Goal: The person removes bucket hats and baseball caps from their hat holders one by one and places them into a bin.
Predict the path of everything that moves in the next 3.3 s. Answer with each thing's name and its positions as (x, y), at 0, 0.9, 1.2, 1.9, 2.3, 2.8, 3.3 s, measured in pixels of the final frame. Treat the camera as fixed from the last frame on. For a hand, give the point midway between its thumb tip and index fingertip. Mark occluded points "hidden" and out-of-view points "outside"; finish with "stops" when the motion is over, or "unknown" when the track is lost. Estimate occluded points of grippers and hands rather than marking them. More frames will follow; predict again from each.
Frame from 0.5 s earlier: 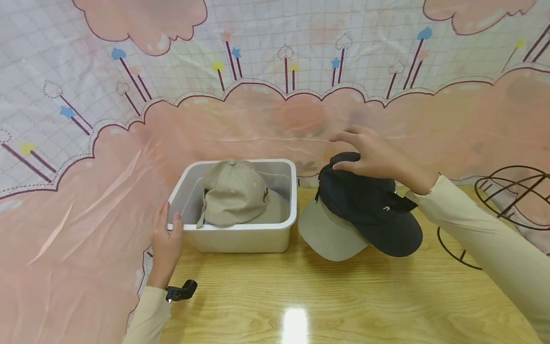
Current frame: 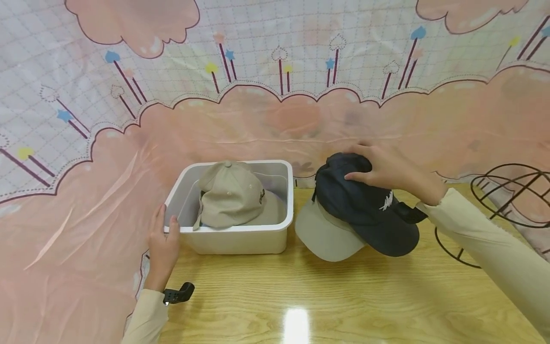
navy baseball cap with white logo: (363, 202) (361, 201) (363, 199) (361, 177) (357, 162) (349, 147) (325, 141)
right hand: (338, 164) (346, 165) (349, 158) (357, 133) (357, 116) (350, 95) (323, 87)

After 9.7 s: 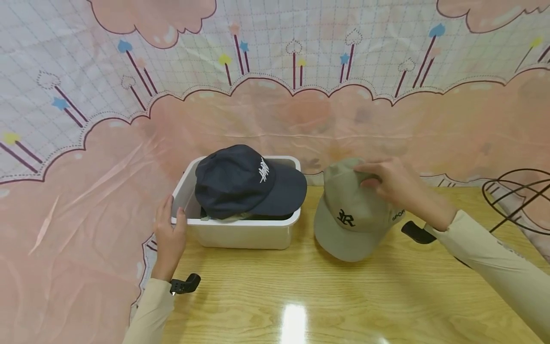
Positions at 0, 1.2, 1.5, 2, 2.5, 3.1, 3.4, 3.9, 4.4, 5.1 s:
khaki baseball cap with black R logo: (356, 208) (358, 199) (362, 201) (368, 201) (372, 187) (378, 167) (364, 151) (311, 138) (258, 138) (225, 150)
right hand: (352, 175) (358, 156) (362, 158) (373, 160) (382, 141) (382, 113) (366, 89) (305, 71) (246, 70) (205, 93)

